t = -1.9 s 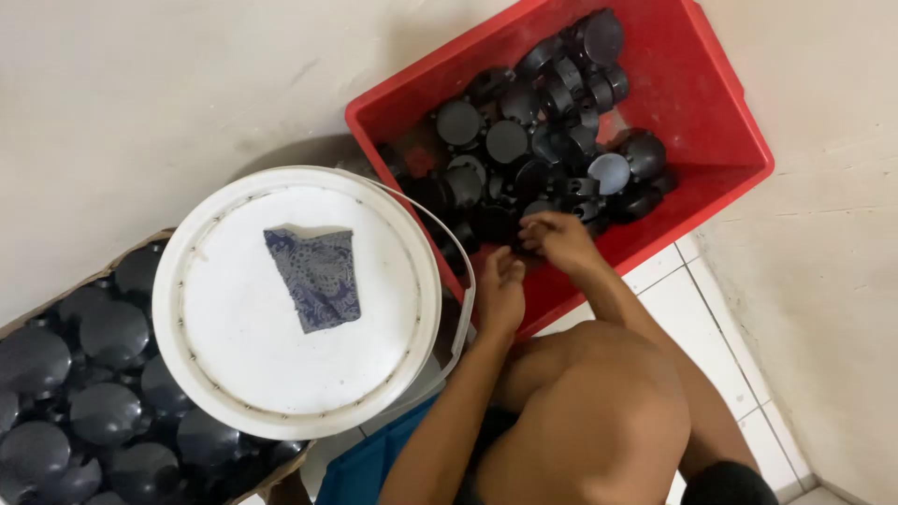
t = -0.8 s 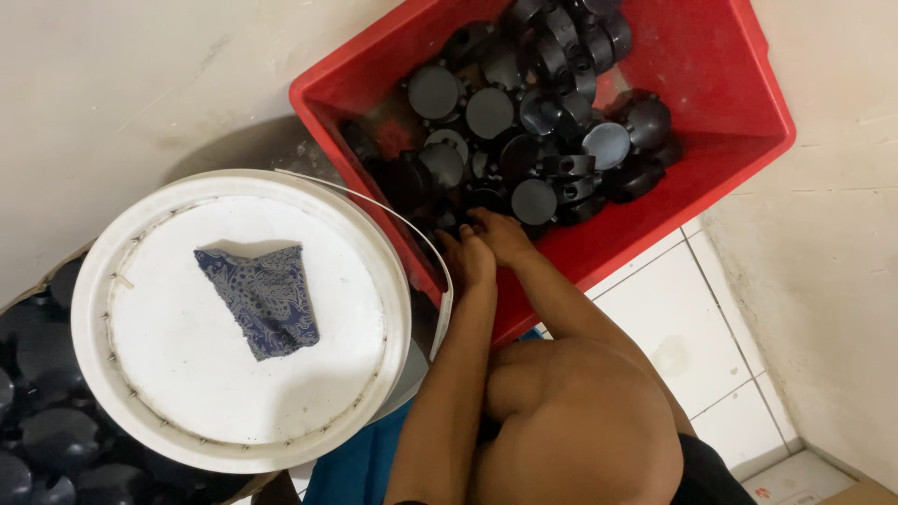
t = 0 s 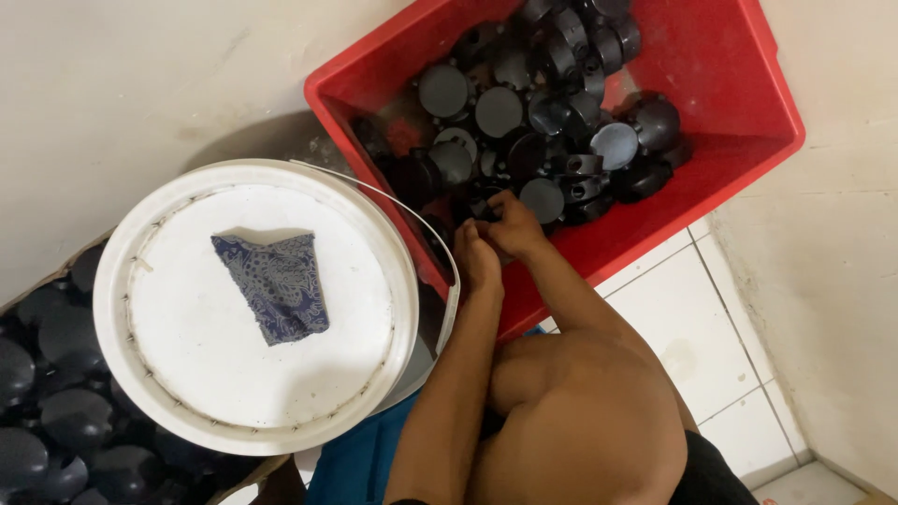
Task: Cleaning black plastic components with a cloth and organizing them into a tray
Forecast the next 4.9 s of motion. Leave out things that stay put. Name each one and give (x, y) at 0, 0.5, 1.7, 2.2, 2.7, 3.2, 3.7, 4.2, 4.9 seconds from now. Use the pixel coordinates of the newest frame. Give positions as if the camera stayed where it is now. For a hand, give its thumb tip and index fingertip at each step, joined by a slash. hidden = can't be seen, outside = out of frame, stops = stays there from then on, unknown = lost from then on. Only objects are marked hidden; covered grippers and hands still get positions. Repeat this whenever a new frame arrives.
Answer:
blue patterned cloth: (276, 285) (276, 285) (284, 293) (209, 374) (188, 361) (198, 352) (208, 321) (209, 346) (190, 330)
round black plastic component: (474, 209) (520, 206) (195, 363) (204, 353) (175, 379) (169, 408) (188, 386) (175, 383) (187, 386)
left hand: (465, 222)/(469, 217) (526, 244)/(483, 211) (237, 404)/(144, 340) (233, 395)/(171, 333) (205, 403)/(103, 334) (190, 414)/(54, 352) (236, 415)/(91, 333) (223, 405)/(82, 327) (237, 408)/(96, 329)
right hand: (488, 221)/(491, 198) (550, 208)/(550, 191) (283, 292)/(278, 261) (196, 442)/(175, 438) (216, 428)/(187, 425) (224, 407)/(197, 401) (245, 360)/(207, 356) (239, 388)/(228, 384) (212, 372)/(204, 357)

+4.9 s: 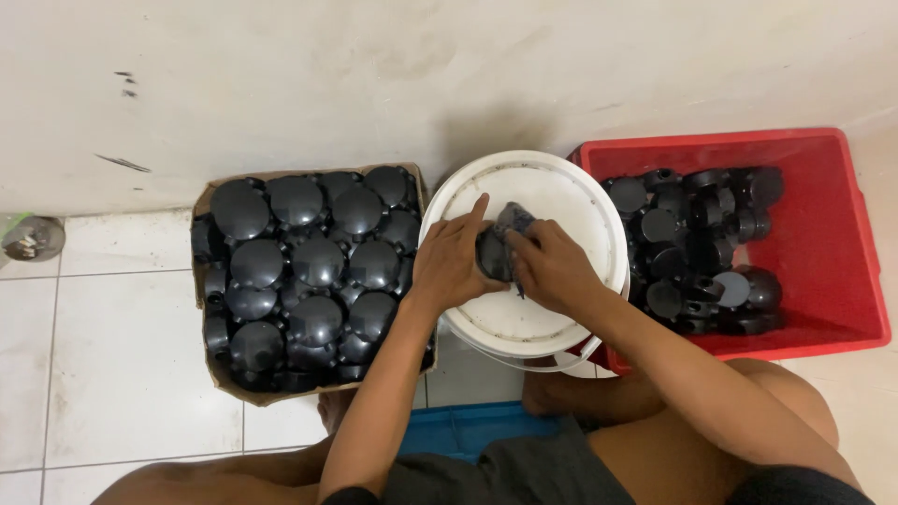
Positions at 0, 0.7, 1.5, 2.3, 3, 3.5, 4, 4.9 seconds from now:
blue patterned cloth: (514, 224) (537, 229) (506, 212) (520, 209) (539, 231) (578, 236) (573, 236) (559, 241)
round black plastic component: (495, 254) (504, 251) (485, 242) (485, 239) (482, 232) (480, 228) (488, 226) (494, 251)
left hand: (506, 286)/(484, 194) (509, 290)/(486, 197) (498, 270)/(486, 211) (492, 261)/(483, 224) (489, 253)/(472, 216) (489, 249)/(470, 213) (495, 247)/(475, 211) (500, 276)/(481, 239)
right hand: (516, 253)/(512, 243) (531, 233)/(530, 234) (507, 235)/(500, 217) (529, 229)/(515, 215) (548, 208)/(546, 206) (622, 196)/(609, 222) (577, 234)/(612, 182) (578, 229)/(575, 219)

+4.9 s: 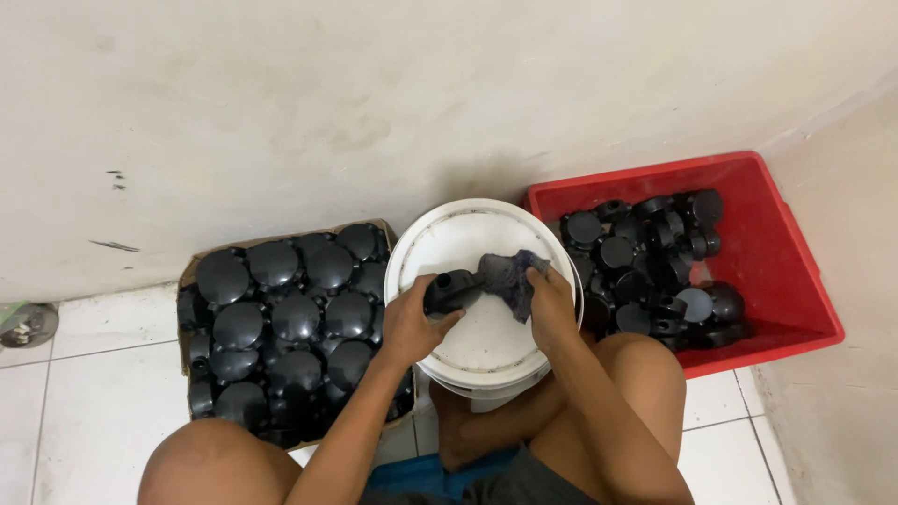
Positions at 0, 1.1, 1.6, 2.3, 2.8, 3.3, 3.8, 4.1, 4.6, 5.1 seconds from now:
blue patterned cloth: (512, 278) (496, 299) (499, 283) (453, 292) (472, 288) (495, 281) (454, 271) (474, 280) (478, 281) (475, 294)
left hand: (460, 314)/(439, 282) (452, 319)/(449, 277) (456, 304)/(453, 274) (449, 301)/(443, 276) (448, 298)/(451, 283) (461, 316)/(423, 242) (456, 317)/(433, 246) stops
right hand: (525, 266)/(524, 257) (504, 306)/(495, 321) (493, 303)/(485, 303) (447, 334)/(457, 308) (467, 334)/(470, 319) (468, 305)/(474, 291) (440, 323)/(449, 284) (462, 314)/(471, 287) (469, 311)/(474, 286) (468, 324)/(472, 301)

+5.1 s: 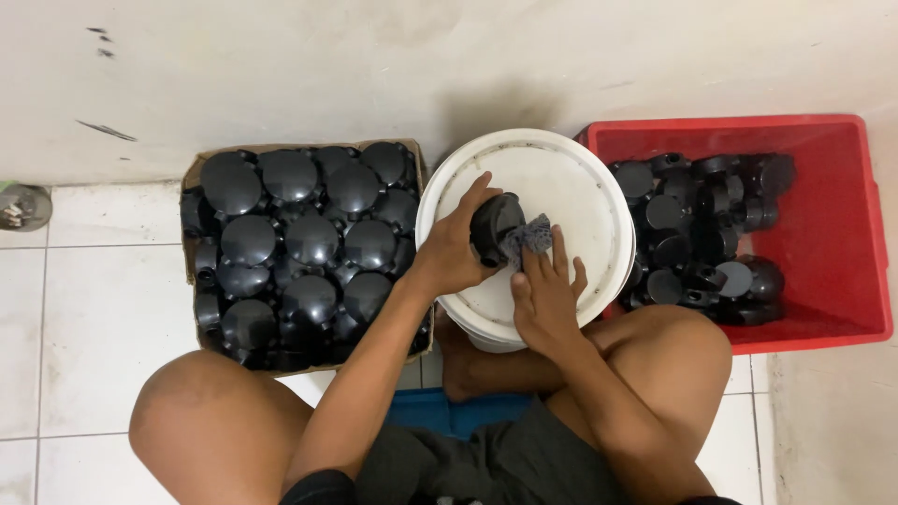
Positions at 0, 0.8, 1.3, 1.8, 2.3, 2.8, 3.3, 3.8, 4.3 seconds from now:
blue patterned cloth: (526, 240) (504, 197) (515, 199) (537, 214) (565, 222) (557, 240) (556, 231) stops
round black plastic component: (495, 229) (488, 225) (490, 230) (496, 219) (502, 226) (505, 216) (428, 221) (215, 315) (235, 304)
left hand: (502, 261)/(489, 174) (506, 258)/(484, 169) (503, 262)/(483, 172) (508, 257)/(481, 168) (515, 256)/(494, 197) (495, 238)/(477, 187) (401, 245)/(381, 206) (186, 323)/(178, 317) (212, 321)/(211, 325)
right hand: (516, 273)/(519, 246) (496, 238)/(498, 205) (503, 239)/(511, 205) (537, 243)/(538, 219) (539, 248)/(552, 225) (534, 244)/(546, 215) (467, 242)/(474, 221) (251, 315)/(244, 289) (275, 296)/(268, 288)

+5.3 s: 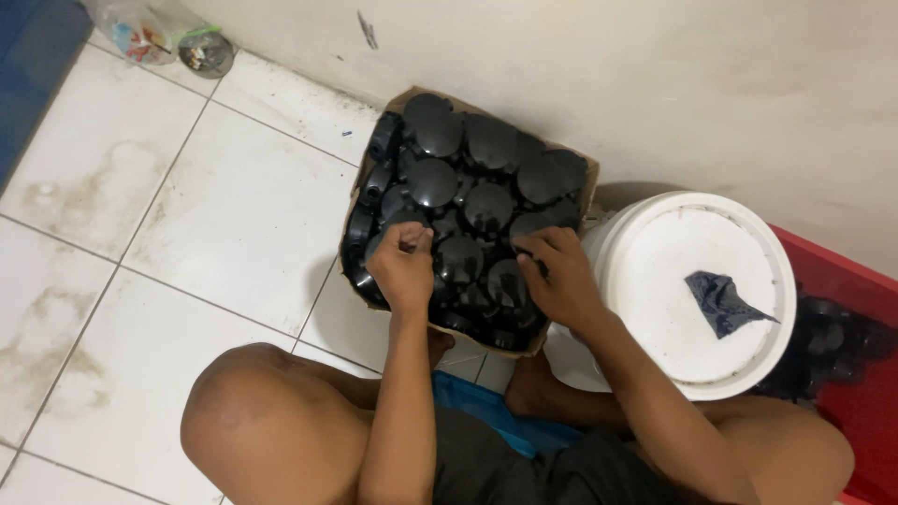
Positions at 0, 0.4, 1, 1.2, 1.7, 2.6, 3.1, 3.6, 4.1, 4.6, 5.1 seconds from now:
left hand: (428, 233)/(421, 229) (608, 267)/(606, 256) (847, 392)/(854, 386) (841, 392)/(840, 387) (782, 375)/(771, 352) (737, 381)/(746, 366) (795, 354)/(810, 340) (789, 342)/(848, 345) (822, 339)/(848, 345) (770, 349)/(791, 333) (807, 324)/(791, 315)
right hand: (524, 252)/(512, 242) (700, 321)/(692, 307) outside/(892, 407) (820, 412)/(809, 400) (742, 393)/(742, 388) (752, 374)/(747, 378) (859, 377)/(883, 385) (834, 354)/(877, 373) (823, 360)/(866, 377) (805, 379)/(822, 363) (821, 398)/(813, 394)

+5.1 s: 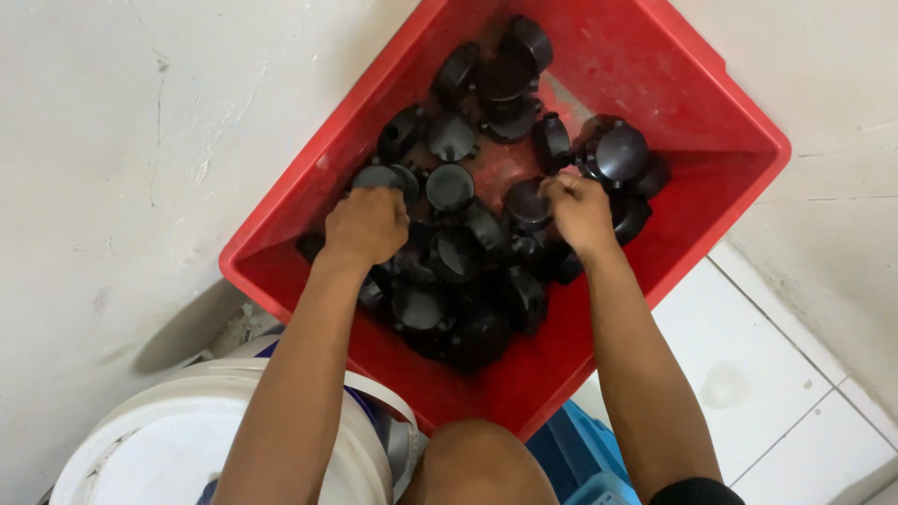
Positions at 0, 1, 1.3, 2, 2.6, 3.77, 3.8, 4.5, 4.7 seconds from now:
blue patterned cloth: (209, 492) (209, 492) (209, 492) (209, 492) (209, 492) outside outside outside outside
round black plastic component: (484, 229) (477, 244) (476, 245) (421, 328) outside outside outside outside outside
left hand: (403, 218)/(392, 217) (455, 274)/(445, 251) (439, 265)/(441, 249) (370, 368)/(364, 328) outside outside outside outside outside
right hand: (546, 182)/(538, 190) (500, 231)/(498, 210) (495, 234)/(498, 225) (462, 312)/(455, 292) outside outside outside outside outside

